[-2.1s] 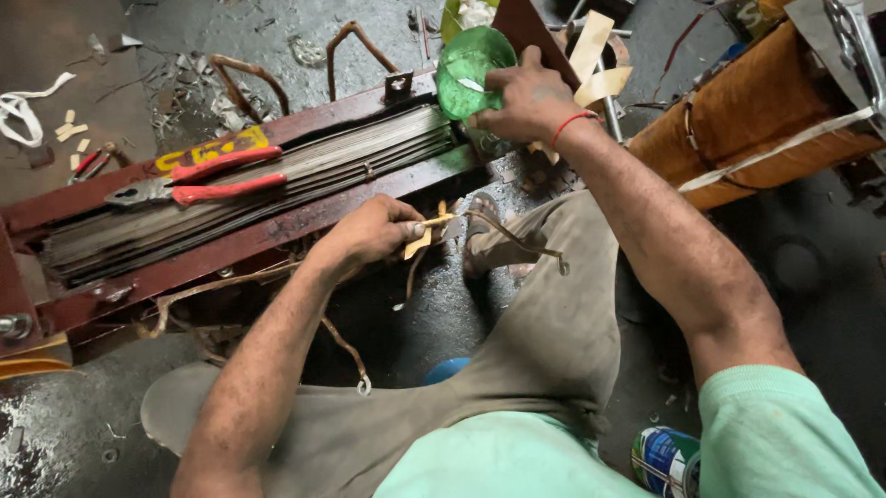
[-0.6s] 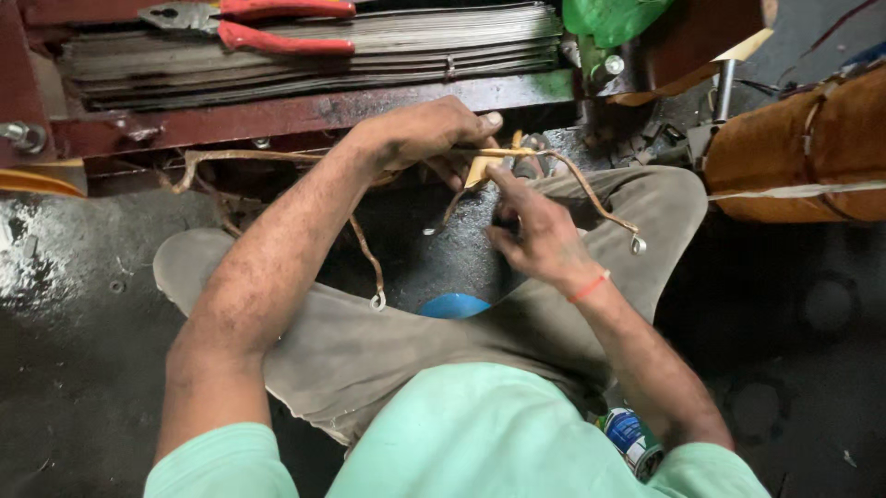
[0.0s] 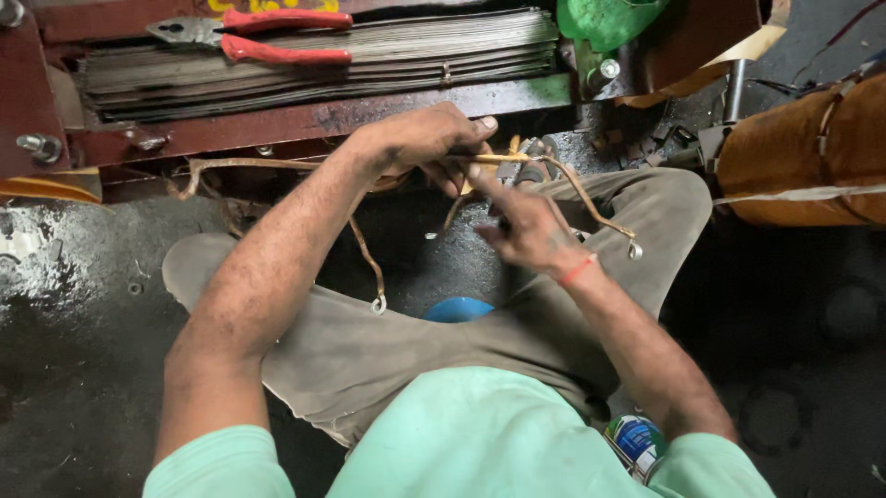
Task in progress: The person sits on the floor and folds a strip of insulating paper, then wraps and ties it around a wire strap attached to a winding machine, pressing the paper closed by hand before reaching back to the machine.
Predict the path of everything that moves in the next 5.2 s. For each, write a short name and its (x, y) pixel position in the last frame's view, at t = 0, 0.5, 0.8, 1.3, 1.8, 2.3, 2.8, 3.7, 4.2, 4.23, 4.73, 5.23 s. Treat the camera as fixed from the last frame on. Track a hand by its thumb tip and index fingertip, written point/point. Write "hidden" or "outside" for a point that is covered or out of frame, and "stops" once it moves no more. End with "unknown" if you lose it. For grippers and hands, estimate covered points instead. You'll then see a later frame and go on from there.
tan insulating paper strip: (472, 177) (479, 175) (479, 173) (475, 167) (487, 146) (484, 151) (481, 157) (507, 257) (531, 263) (532, 263) (514, 252) (485, 248)
long branched copper wire strap: (443, 158) (439, 158) (437, 156) (437, 152) (429, 148) (434, 152) (427, 152) (434, 150) (438, 153) (438, 154) (421, 154) (421, 154)
left hand: (493, 121)/(484, 169) (493, 121)/(488, 170) (489, 119)/(485, 165) (486, 132)/(480, 169) (476, 151)/(475, 136) (471, 139)/(463, 152) (472, 155)/(488, 133) (465, 130)/(464, 145) (477, 149)/(466, 148) (477, 144)/(463, 146) (492, 259)/(491, 233) (460, 248)/(469, 238)
right hand: (480, 237)/(473, 179) (492, 214)/(501, 164) (476, 236)/(471, 185) (493, 189)/(497, 155) (493, 142)/(492, 137) (491, 195)/(492, 144) (484, 181)/(494, 142) (483, 252)/(499, 218) (563, 199)/(544, 208) (568, 197)/(548, 208) (572, 209)/(538, 209) (503, 253)/(526, 203)

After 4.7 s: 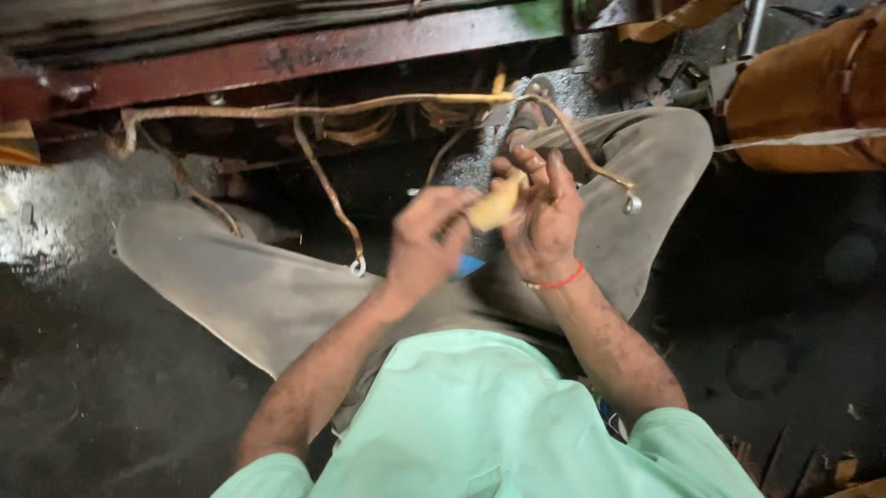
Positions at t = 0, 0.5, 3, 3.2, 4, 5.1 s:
tan insulating paper strip: (496, 205) (466, 202) (443, 194) (443, 193) (477, 233) (503, 207)
left hand: (472, 214)/(471, 185) (440, 202)/(449, 191) (436, 185)/(447, 179) (441, 186)/(451, 180) (474, 234)/(487, 215) (503, 207)/(503, 185)
right hand: (559, 156)/(522, 157) (485, 206)/(510, 151) unknown

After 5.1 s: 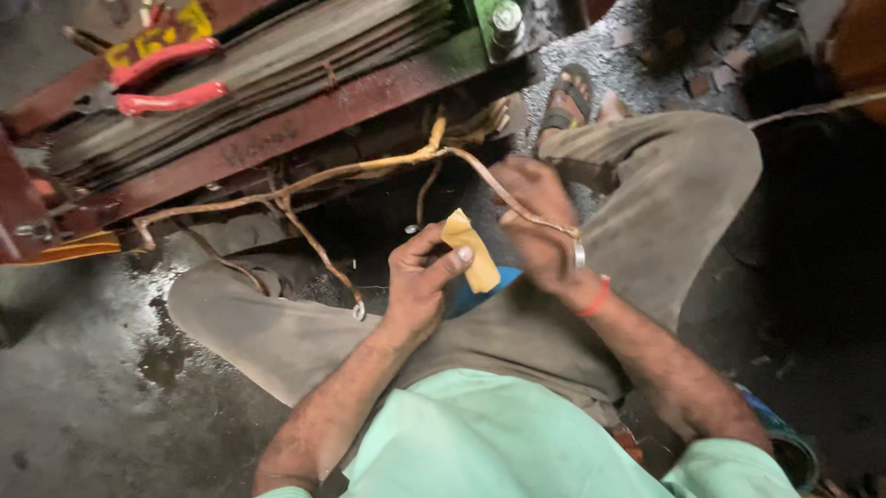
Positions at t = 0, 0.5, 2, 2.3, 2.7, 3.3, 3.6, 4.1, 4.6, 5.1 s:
tan insulating paper strip: (471, 252) (493, 159) (448, 146) (450, 149) (459, 150) (465, 143) (457, 155) (449, 167) (456, 104) (468, 138)
long branched copper wire strap: (367, 165) (367, 165) (366, 154) (366, 155) (365, 156) (363, 149) (357, 149) (344, 157) (361, 150) (358, 150)
left hand: (469, 252)/(469, 227) (429, 213)/(401, 168) (425, 139)/(421, 148) (430, 143)/(432, 145) (433, 163)/(431, 147) (451, 150)/(439, 146) (461, 145)/(439, 141) (423, 163)/(424, 142) (446, 121)/(441, 125) (455, 112)/(433, 81)
right hand: (497, 229)/(485, 189) (507, 173)/(503, 165) (459, 167)/(453, 144) (460, 169)/(453, 144) (467, 164)/(464, 154) (477, 157)/(474, 147) (466, 178)/(461, 152) (458, 177)/(451, 160) (470, 184)/(476, 145) (478, 142)/(476, 128)

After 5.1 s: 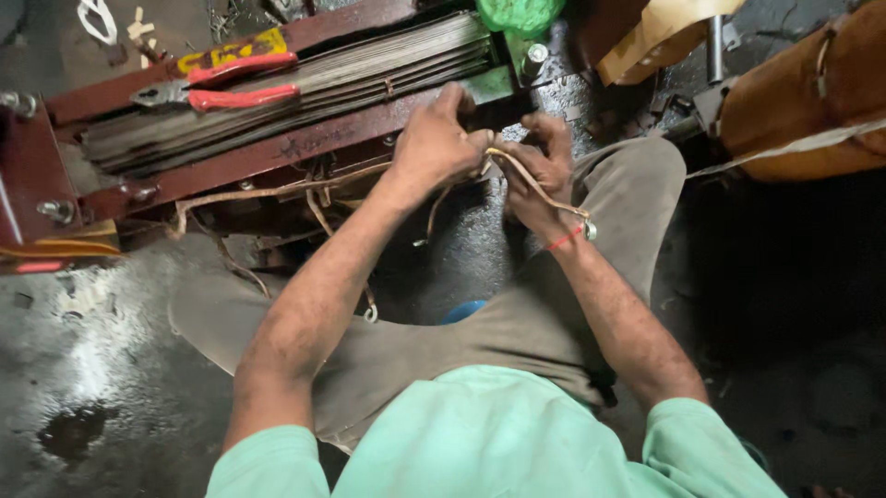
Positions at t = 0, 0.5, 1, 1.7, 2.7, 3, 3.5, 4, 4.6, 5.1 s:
tan insulating paper strip: (491, 154) (491, 171) (499, 143) (488, 137) (487, 131) (489, 138) (499, 133) (512, 127) (501, 143) (503, 145)
left hand: (483, 133)/(465, 111) (478, 164)/(491, 141) (487, 143)/(485, 142) (485, 141)/(463, 101) (492, 135)/(463, 95) (488, 136)/(461, 92) (492, 134)/(476, 94) (502, 134)/(498, 130) (489, 129)/(492, 104) (491, 163)/(516, 93)
right hand: (499, 157)/(500, 145) (507, 157)/(495, 152) (500, 169)/(506, 121) (507, 148)/(498, 136) (500, 124)/(512, 107) (497, 141)/(494, 130) (517, 131)/(524, 107) (517, 123)/(515, 142) (515, 128)/(514, 153) (538, 119)/(541, 136)

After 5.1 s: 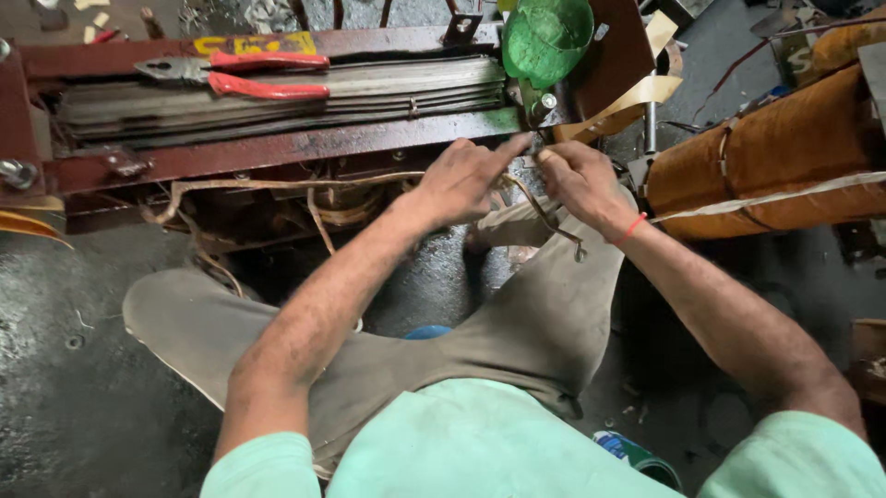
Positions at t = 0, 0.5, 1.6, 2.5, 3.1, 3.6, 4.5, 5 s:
tan insulating paper strip: (507, 177) hidden (503, 178) (492, 172) (502, 138) (502, 120) (509, 95) (503, 104)
long branched copper wire strap: (395, 176) (400, 175) (393, 181) (394, 176) (379, 158) (386, 135) (381, 126) (389, 139)
left hand: (492, 191)/(524, 135) (503, 182)/(509, 155) (496, 187)/(491, 174) (235, 202)/(197, 177) (242, 173)/(195, 176) (258, 154)/(216, 91) (322, 117)/(265, 48) (375, 119)/(364, 55)
right hand: (537, 160)/(534, 175) (522, 163)/(515, 187) (638, 193)/(607, 200) (470, 270)/(470, 253) (393, 101)/(400, 87) (386, 103)/(402, 87) (393, 88)/(391, 41) (398, 97)/(392, 52)

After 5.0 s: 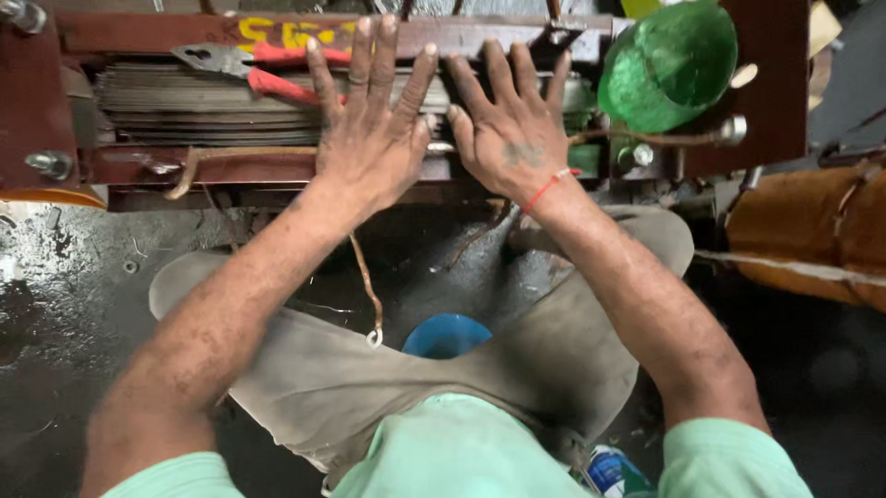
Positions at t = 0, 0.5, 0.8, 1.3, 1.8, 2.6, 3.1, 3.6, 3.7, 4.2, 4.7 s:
tan insulating paper strip: (581, 136) (570, 128) (571, 127) (564, 133) (554, 141) stops
long branched copper wire strap: (440, 147) (450, 131) (452, 128) (453, 138) (443, 138) (430, 133) (421, 134) stops
copper lead with ring terminal: (365, 277) (365, 277) (365, 277) (365, 277) (365, 277) (363, 256) (352, 271) (327, 123) (323, 128) (321, 118) (321, 118)
copper lead with ring terminal: (472, 241) (472, 241) (472, 241) (472, 241) (472, 241) (472, 241) (458, 251) (477, 220) (478, 228) (464, 122) (484, 167)
copper lead with ring terminal: (218, 257) (218, 257) (218, 257) (218, 257) (218, 257) (218, 257) (218, 257) (218, 257) (218, 257) (232, 259) (199, 269)
left hand: (427, 130)/(423, 63) (441, 147)/(439, 63) (445, 143)/(441, 59) (446, 137)/(438, 55) (422, 129)/(400, 48) (397, 313)/(352, 276) (376, 328)/(372, 315) (289, 10)/(279, 7) (268, 83)/(236, 40) (288, 282)/(236, 266) (249, 298)/(189, 271)
right hand: (456, 115)/(458, 58) (605, 232)/(623, 196) (798, 135)/(839, 76) (543, 123)/(541, 97) (369, 183)/(379, 97) (451, 161)/(454, 124) (452, 283)/(450, 247) (438, 285)/(406, 263) (431, 290)/(399, 274) (448, 95)/(435, 60) (536, 238)/(550, 219)

